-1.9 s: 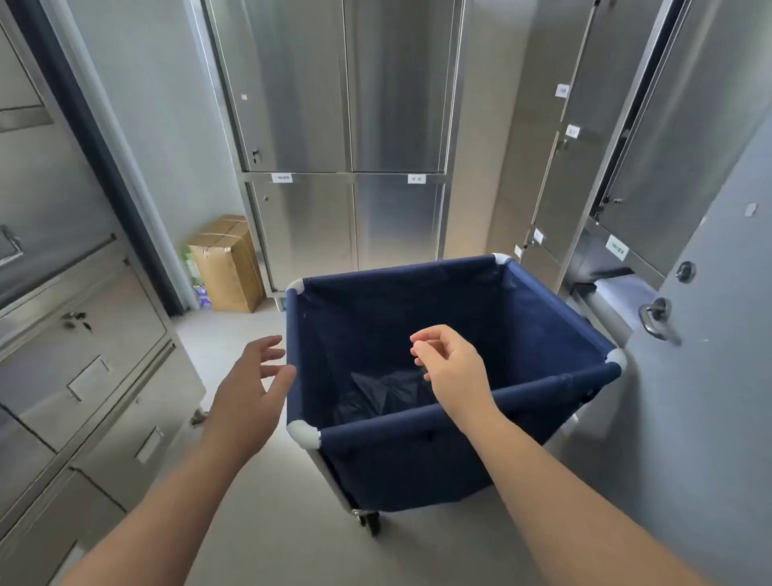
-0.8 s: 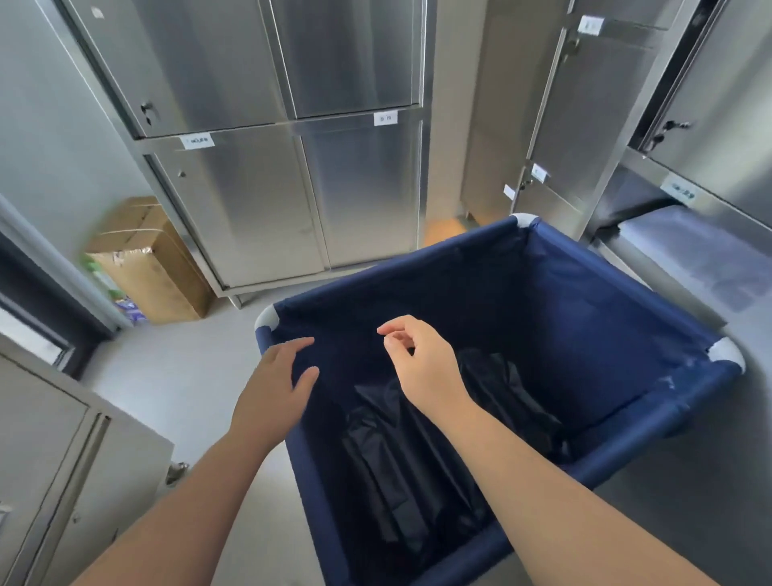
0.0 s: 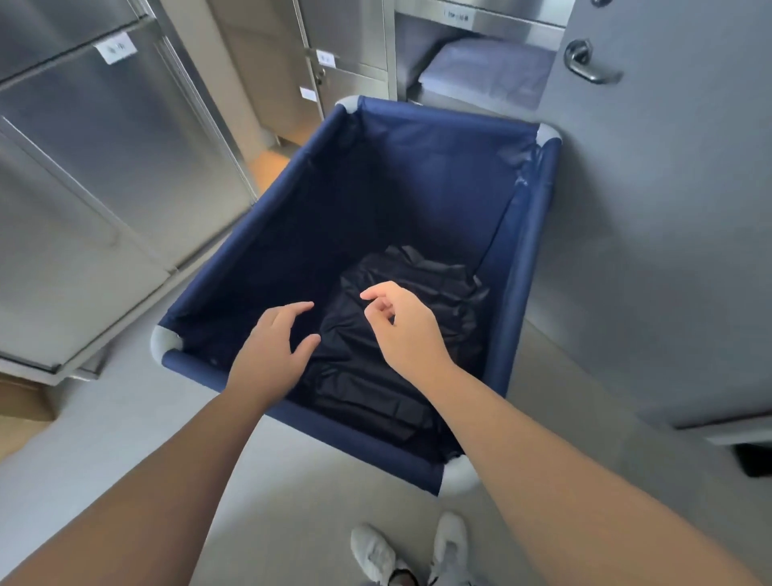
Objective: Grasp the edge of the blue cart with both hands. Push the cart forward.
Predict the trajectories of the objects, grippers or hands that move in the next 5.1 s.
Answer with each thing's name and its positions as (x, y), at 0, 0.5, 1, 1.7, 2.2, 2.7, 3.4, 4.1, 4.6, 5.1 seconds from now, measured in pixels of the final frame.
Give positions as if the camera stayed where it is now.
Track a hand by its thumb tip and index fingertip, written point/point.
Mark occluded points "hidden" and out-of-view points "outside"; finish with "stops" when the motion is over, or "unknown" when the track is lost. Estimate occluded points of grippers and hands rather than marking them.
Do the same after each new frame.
blue fabric laundry cart: (392, 272) (392, 272) (392, 272) (402, 284) (407, 299) (431, 328) (480, 359) (481, 363) (471, 362) (465, 355)
left hand: (315, 335)/(311, 303) (296, 347)/(297, 325) (254, 371)/(264, 344) (265, 439)/(283, 418) (226, 460)/(236, 436) (219, 498)/(257, 452) (259, 374)/(299, 365) (286, 313)/(312, 300) (284, 257)/(308, 248) (281, 205)/(301, 203)
right hand: (376, 304)/(363, 298) (349, 345)/(350, 333) (315, 391)/(326, 367) (311, 449)/(317, 424) (273, 469)/(278, 448) (313, 529)/(310, 527) (276, 401)/(297, 388) (276, 318)/(298, 326) (277, 282)/(299, 286) (290, 296)/(315, 297)

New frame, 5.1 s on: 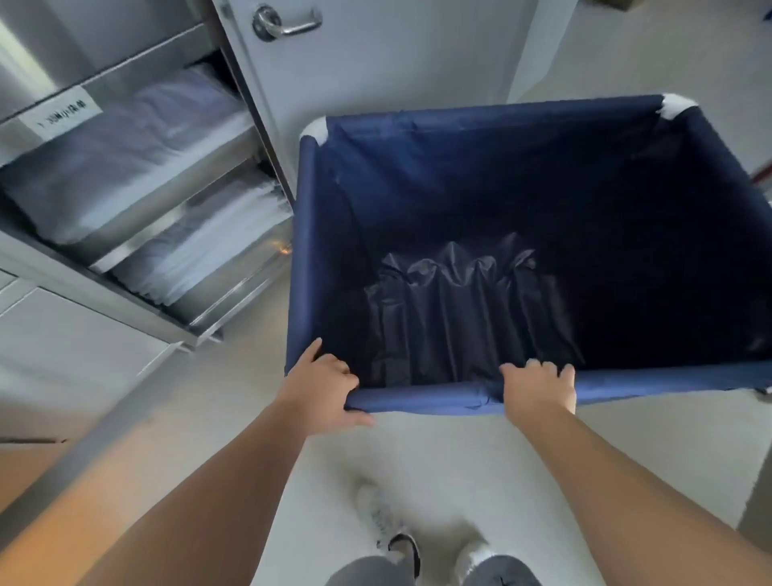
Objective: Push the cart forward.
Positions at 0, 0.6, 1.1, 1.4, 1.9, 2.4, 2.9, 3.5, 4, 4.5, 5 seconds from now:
blue fabric laundry cart: (507, 254) (521, 273) (498, 258) (470, 238) (443, 250) (428, 238) (406, 195) (413, 183) (443, 161) (519, 133) (583, 91)
left hand: (374, 414)/(347, 396) (399, 413)/(362, 407) (364, 372)/(361, 374) (336, 313)/(330, 308) (322, 322)/(326, 315) (300, 297)/(320, 279) (282, 248)/(302, 240) (307, 252)/(314, 244) (341, 227)/(365, 212) (409, 202)/(420, 184) (477, 162)/(473, 157)
right hand: (521, 397)/(510, 369) (444, 408)/(446, 377) (394, 371)/(397, 356) (318, 334)/(342, 321) (317, 362)/(324, 366) (325, 384)/(339, 385) (298, 289)/(347, 295) (323, 277)/(375, 277) (355, 245)/(412, 255) (428, 213)/(474, 223) (499, 171)/(536, 184)

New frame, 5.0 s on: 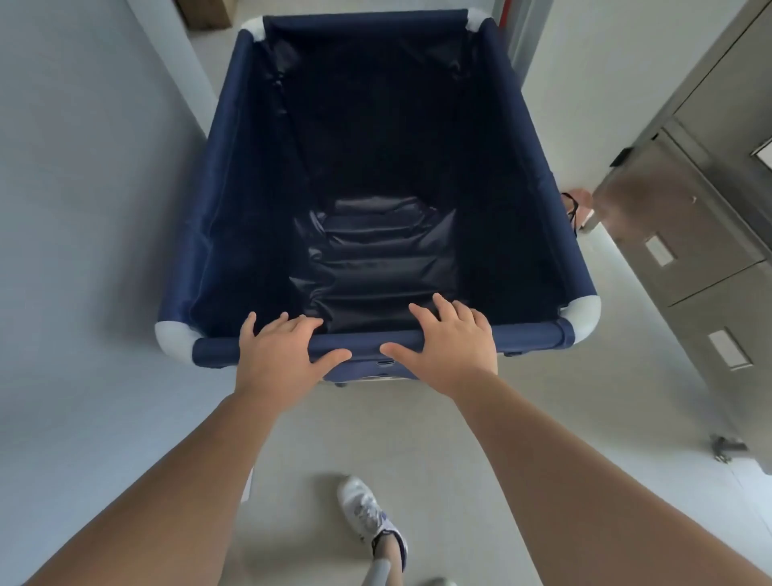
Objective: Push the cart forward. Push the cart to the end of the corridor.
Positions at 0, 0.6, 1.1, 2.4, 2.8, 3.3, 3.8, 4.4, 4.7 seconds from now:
blue fabric laundry cart: (374, 187) (364, 81) (363, 19) outside outside outside outside outside outside
left hand: (344, 350)/(317, 330) (346, 209)/(324, 211) (348, 126)/(329, 135) outside/(333, 12) outside outside outside outside outside
right hand: (384, 342)/(414, 301) (377, 200)/(403, 188) (374, 117)/(395, 114) outside outside outside outside outside outside

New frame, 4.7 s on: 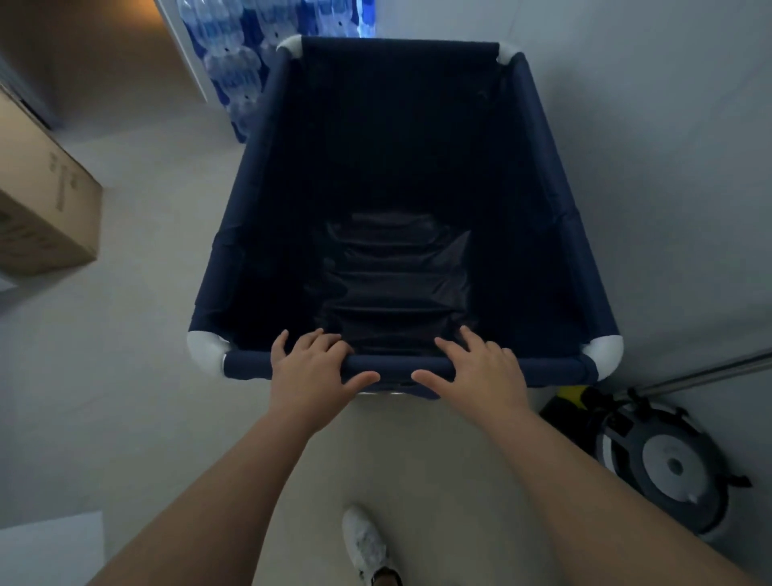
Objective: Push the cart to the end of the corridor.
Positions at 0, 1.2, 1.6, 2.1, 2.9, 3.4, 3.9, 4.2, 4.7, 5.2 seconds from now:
blue fabric laundry cart: (398, 209) (406, 94) (397, 74) (401, 62) (439, 47) (445, 42) (450, 33) (443, 31) (432, 23) (431, 17)
left hand: (374, 369)/(348, 358) (397, 208)/(369, 221) (401, 186)/(372, 200) (415, 166)/(384, 184) (481, 141)/(446, 165) (485, 132)/(451, 157) (493, 117)/(462, 141) (464, 111)/(444, 136) (457, 95)/(435, 116) (471, 96)/(434, 96)
right hand: (414, 370)/(437, 334) (428, 205)/(441, 198) (430, 177)/(441, 177) (443, 173)/(449, 160) (504, 149)/(504, 124) (508, 141)/(504, 114) (510, 109)/(505, 102) (507, 99)/(499, 106) (491, 85)/(490, 94) (481, 90)/(477, 88)

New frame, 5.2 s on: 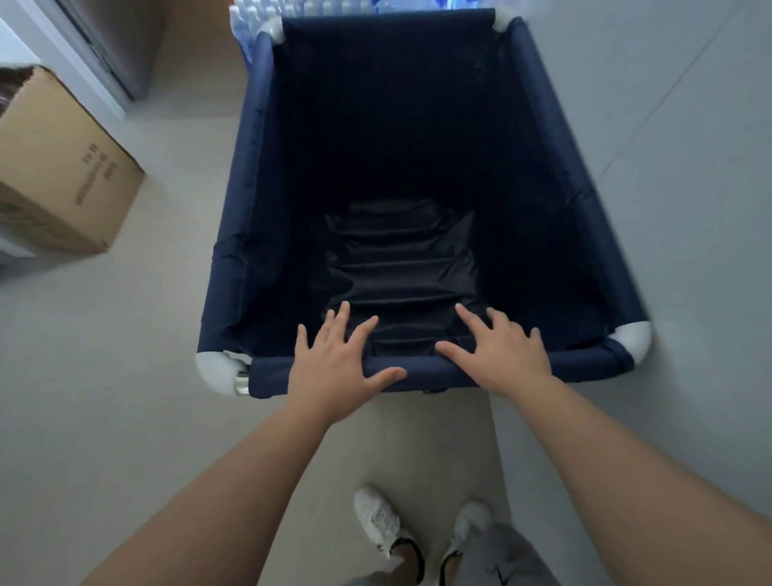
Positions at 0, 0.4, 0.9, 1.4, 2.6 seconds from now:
left hand: (401, 365)/(372, 313) (402, 364)/(376, 312) (401, 363)/(376, 313) (402, 361)/(378, 314) (369, 371)/(333, 340)
right hand: (440, 341)/(461, 305) (431, 345)/(451, 319) (430, 342)/(448, 316) (433, 339)/(453, 307) (443, 332)/(467, 307)

